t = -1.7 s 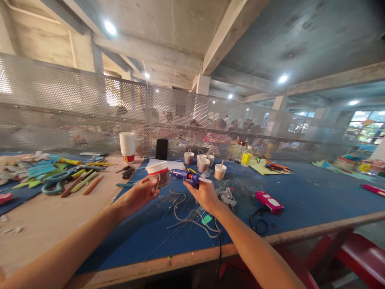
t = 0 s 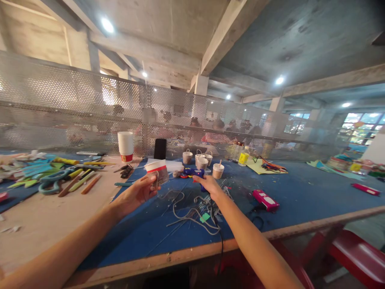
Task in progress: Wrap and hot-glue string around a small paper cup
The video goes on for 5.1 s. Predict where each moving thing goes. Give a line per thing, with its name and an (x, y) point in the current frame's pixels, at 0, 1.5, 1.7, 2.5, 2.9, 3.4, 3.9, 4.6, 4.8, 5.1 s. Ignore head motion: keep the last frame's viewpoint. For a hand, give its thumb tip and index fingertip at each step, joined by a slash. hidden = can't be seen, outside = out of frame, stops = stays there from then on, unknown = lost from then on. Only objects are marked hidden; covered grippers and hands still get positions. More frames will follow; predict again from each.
small paper cup with red stripe: (158, 172) (156, 170) (156, 171) (158, 172) (160, 175) (161, 176) stops
gray string: (158, 180) (159, 179) (159, 182) (164, 179) (167, 181) stops
left hand: (157, 179)/(159, 176) (158, 176)/(160, 172) (159, 176)/(160, 171) (158, 176)/(164, 174) (159, 178)/(168, 173) (159, 180)/(168, 175) stops

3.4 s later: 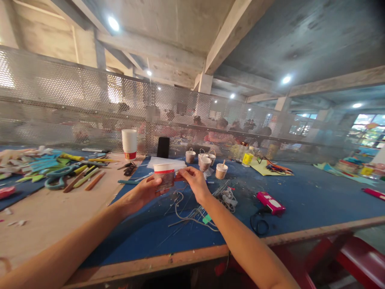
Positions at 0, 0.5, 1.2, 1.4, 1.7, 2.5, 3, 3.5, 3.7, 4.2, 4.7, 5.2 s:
blue hot glue gun: (202, 185) (202, 185) (202, 185) (202, 185) (202, 185) (202, 185) (202, 185) (202, 185) (202, 185) (200, 184) (199, 184) (202, 161)
gray string: (171, 180) (171, 180) (171, 181) (172, 181) (172, 181) (172, 181) (170, 178) (168, 181) (169, 180) (165, 180) stops
left hand: (162, 179)/(171, 174) (163, 180)/(173, 174) (162, 181)/(173, 174) (162, 182)/(173, 175) (163, 182)/(174, 175) (163, 182)/(174, 175) (162, 177)/(169, 172) (166, 181)/(171, 176) (166, 180)/(170, 175) (160, 175)/(164, 172) stops
right hand: (180, 169)/(180, 174) (180, 170)/(181, 175) (179, 172)/(180, 175) (178, 172)/(181, 176) (177, 173)/(180, 176) (177, 173)/(178, 178) (172, 178)/(176, 175) (170, 182)/(175, 179) (172, 180)/(174, 179) (189, 176)/(189, 175) (203, 189)/(209, 194) (205, 171)/(204, 172)

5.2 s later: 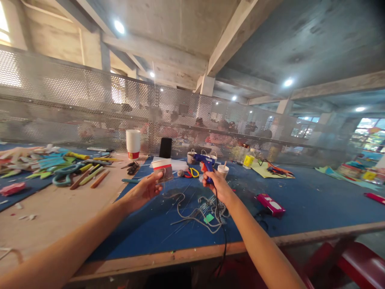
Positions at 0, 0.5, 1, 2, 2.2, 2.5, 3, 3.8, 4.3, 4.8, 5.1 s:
blue hot glue gun: (204, 161) (196, 165) (188, 176) (187, 179) (187, 179) (187, 178) (188, 177) stops
right hand: (206, 172)/(205, 173) (194, 174)/(190, 172) (184, 185)/(186, 184) (184, 186)/(187, 185) (184, 185)/(188, 186) (185, 185)/(188, 185) (186, 184)/(190, 186) (187, 183)/(191, 185) (188, 183)/(190, 182) (187, 184)/(192, 187) (187, 183)/(189, 183)

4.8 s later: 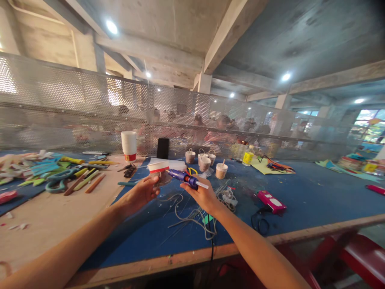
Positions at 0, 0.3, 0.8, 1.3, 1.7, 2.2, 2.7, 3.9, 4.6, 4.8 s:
blue hot glue gun: (185, 178) (186, 177) (198, 165) (193, 176) (194, 184) (200, 186) stops
right hand: (183, 185)/(189, 188) (184, 184)/(186, 183) (197, 170)/(199, 172) (194, 180)/(201, 188) (195, 185)/(202, 187) (156, 192)/(158, 186) (175, 173)/(177, 177) (178, 173)/(180, 176) stops

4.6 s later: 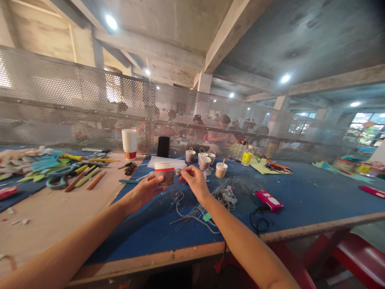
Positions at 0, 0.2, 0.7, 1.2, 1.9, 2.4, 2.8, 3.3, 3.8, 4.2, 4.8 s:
left hand: (163, 176)/(171, 172) (163, 178)/(171, 174) (164, 179)/(173, 174) (165, 180)/(175, 175) (167, 180)/(175, 177) (168, 179)/(174, 176) (170, 180)/(175, 177) (169, 181)/(174, 176) (168, 179)/(175, 176) stops

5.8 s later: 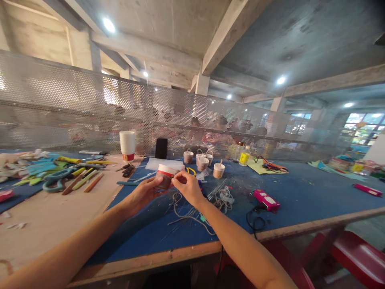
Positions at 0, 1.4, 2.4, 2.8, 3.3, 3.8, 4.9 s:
small paper cup with red stripe: (165, 177) (162, 173) (159, 170) (157, 170) (158, 169) (158, 171) (160, 171)
blue hot glue gun: (200, 184) (200, 184) (194, 184) (190, 176) (195, 164) (183, 172) (179, 180)
gray string: (168, 181) (166, 179) (159, 178) (158, 177) (158, 177) (159, 177) (161, 178)
left hand: (164, 178)/(171, 178) (162, 177)/(166, 175) (157, 173)/(164, 171) (154, 172)/(162, 172) (155, 173)/(160, 173) (157, 175)/(161, 173) (160, 176)/(163, 173)
right hand: (173, 180)/(174, 182) (170, 180)/(172, 179) (196, 190)/(204, 194) (196, 177)/(198, 178) (196, 172)/(194, 173) (179, 179)/(179, 181) (176, 186)/(181, 185)

